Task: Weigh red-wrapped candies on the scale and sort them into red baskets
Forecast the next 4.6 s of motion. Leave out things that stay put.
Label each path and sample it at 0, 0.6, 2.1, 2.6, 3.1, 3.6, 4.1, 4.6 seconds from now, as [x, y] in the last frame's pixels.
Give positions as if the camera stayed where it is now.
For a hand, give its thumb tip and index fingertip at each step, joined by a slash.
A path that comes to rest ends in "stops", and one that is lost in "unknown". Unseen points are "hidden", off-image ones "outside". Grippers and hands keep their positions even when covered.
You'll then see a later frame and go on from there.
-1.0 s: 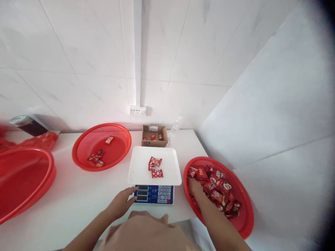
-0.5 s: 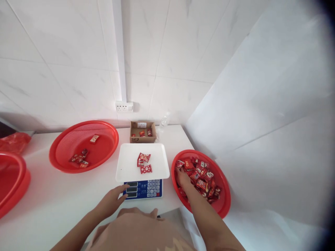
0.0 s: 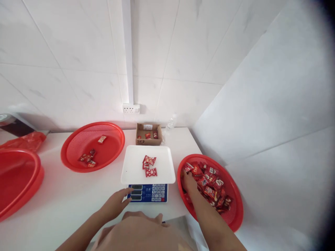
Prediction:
small red-wrapped candy: hidden hidden [167, 173] [155, 158] stops
small yellow-wrapped candy: hidden hidden [183, 172] [183, 172] [183, 172] [185, 170] [187, 168] [188, 166]
left hand: [129, 199]/[133, 191] [130, 198]/[134, 189] [136, 188]/[137, 189] [131, 186]/[136, 189] [131, 183]/[135, 185] [133, 181]/[135, 184] stops
right hand: [183, 176]/[182, 170] [183, 173]/[182, 170] [170, 168]/[169, 170] [183, 180]/[181, 174] unknown

